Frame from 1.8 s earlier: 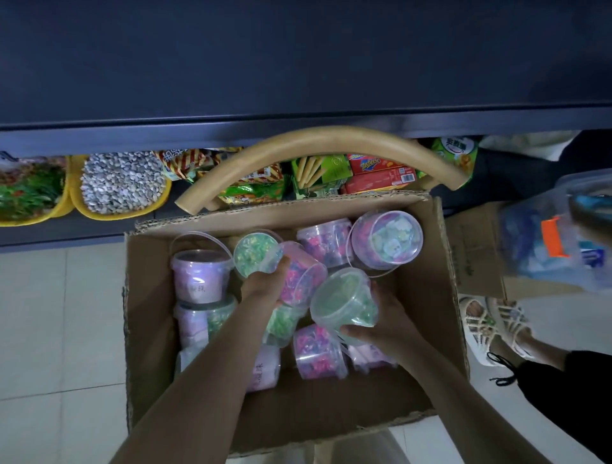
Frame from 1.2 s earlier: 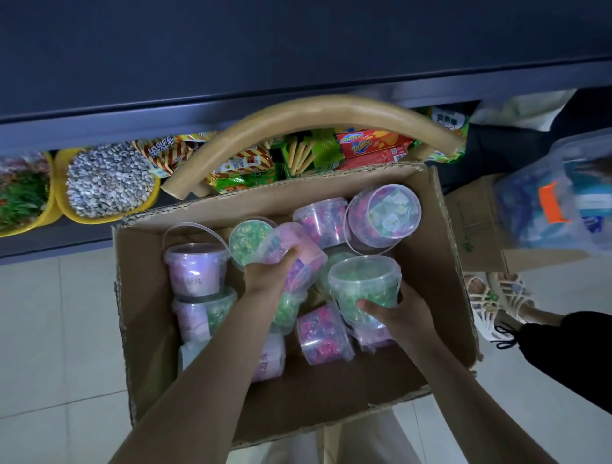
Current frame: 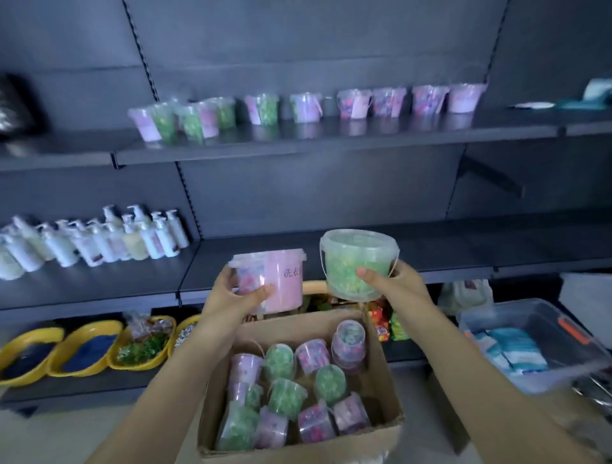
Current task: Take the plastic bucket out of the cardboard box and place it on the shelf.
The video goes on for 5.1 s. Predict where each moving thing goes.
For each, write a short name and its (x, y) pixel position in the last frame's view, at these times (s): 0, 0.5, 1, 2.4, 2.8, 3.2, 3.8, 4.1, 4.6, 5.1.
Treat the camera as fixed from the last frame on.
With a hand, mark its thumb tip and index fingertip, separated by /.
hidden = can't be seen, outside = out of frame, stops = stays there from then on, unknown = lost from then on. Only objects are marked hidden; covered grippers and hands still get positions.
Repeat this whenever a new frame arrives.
clear bucket of pink and blue pods: (270, 280) (209, 160) (185, 111) (204, 106) (254, 101) (334, 99) (364, 103) (361, 108) stops
clear bucket of green pods: (358, 264) (311, 145) (248, 105) (246, 115) stops
left hand: (275, 290)/(258, 269) (219, 160)/(197, 138) (187, 109)/(162, 92) (204, 104)/(184, 92) (260, 111)/(249, 94) (336, 99)/(325, 87) (367, 104)/(353, 99) (365, 111)/(348, 109) (334, 123)/(324, 121) (272, 102)/(260, 92)
right hand: (355, 271)/(363, 261) (303, 151)/(316, 143) (239, 108)/(249, 98) (247, 105)/(252, 113) (269, 99)/(273, 98) (341, 98)/(347, 94) (367, 106)/(373, 99) (363, 113)/(369, 107) (375, 121)/(382, 117) (348, 103)/(357, 92)

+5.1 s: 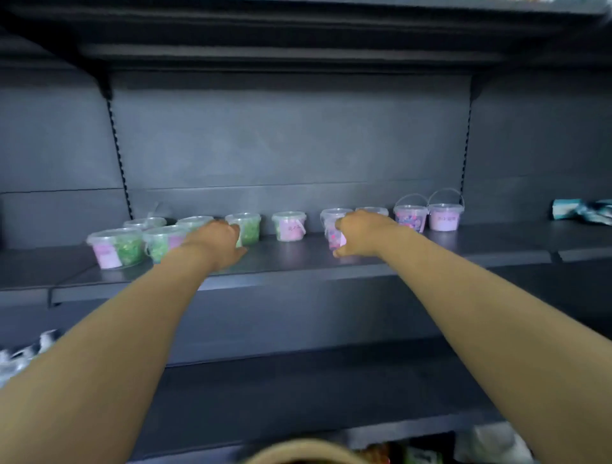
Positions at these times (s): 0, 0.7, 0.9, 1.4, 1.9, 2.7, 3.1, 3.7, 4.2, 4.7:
left hand: (244, 246)/(232, 233) outside outside outside outside outside outside outside outside outside
right hand: (332, 250)/(340, 234) outside outside outside outside outside outside outside outside outside

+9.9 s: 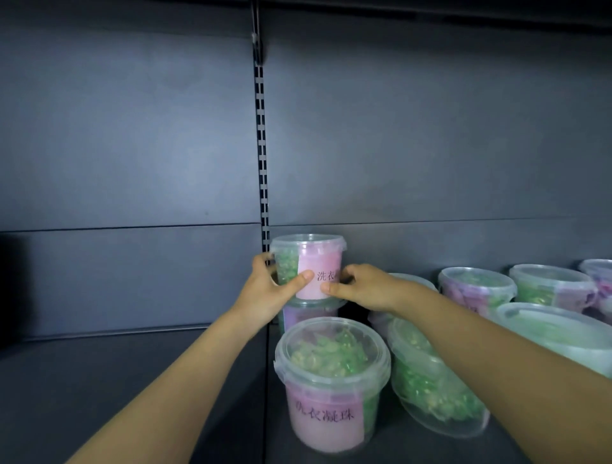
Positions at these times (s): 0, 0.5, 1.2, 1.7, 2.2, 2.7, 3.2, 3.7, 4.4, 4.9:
left hand: (310, 271)/(277, 249) (305, 283)/(275, 260) (321, 294)/(292, 271) unknown
right hand: (318, 284)/(330, 280) (316, 286)/(335, 290) (443, 323)/(450, 291) unknown

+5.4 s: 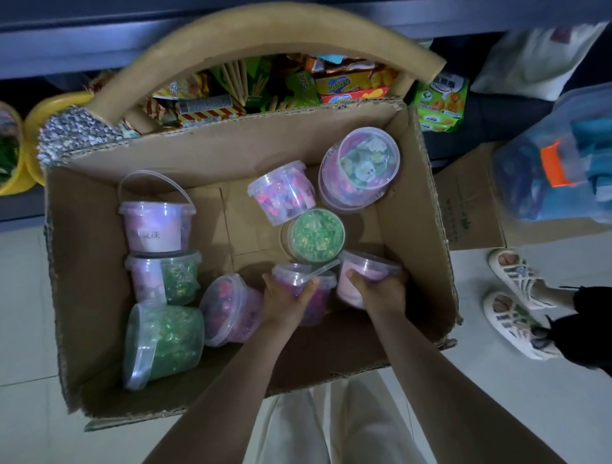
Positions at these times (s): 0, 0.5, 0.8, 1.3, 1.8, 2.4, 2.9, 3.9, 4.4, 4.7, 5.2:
clear bucket of pink and blue pods: (305, 293) (297, 299) (274, 295) hidden hidden hidden hidden hidden hidden hidden hidden
clear bucket of pink pods with pale pink label: (367, 279) (374, 280) (401, 262) hidden hidden hidden hidden hidden hidden hidden hidden
left hand: (320, 276)/(271, 270) (299, 263)/(279, 272) (282, 255)/(259, 256) unknown
right hand: (351, 269)/(380, 274) (363, 268)/(384, 267) (388, 255)/(415, 233) unknown

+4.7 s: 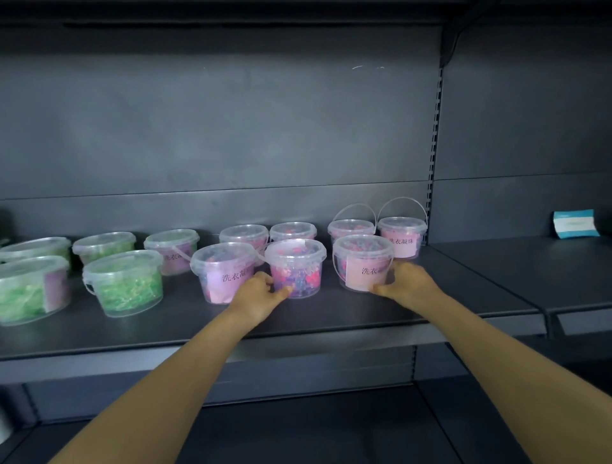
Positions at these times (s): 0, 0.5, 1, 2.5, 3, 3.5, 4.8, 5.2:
left hand: (289, 287)/(275, 286) (117, 330)/(110, 307) unknown
right hand: (372, 288)/(381, 275) (305, 351)/(329, 316) unknown

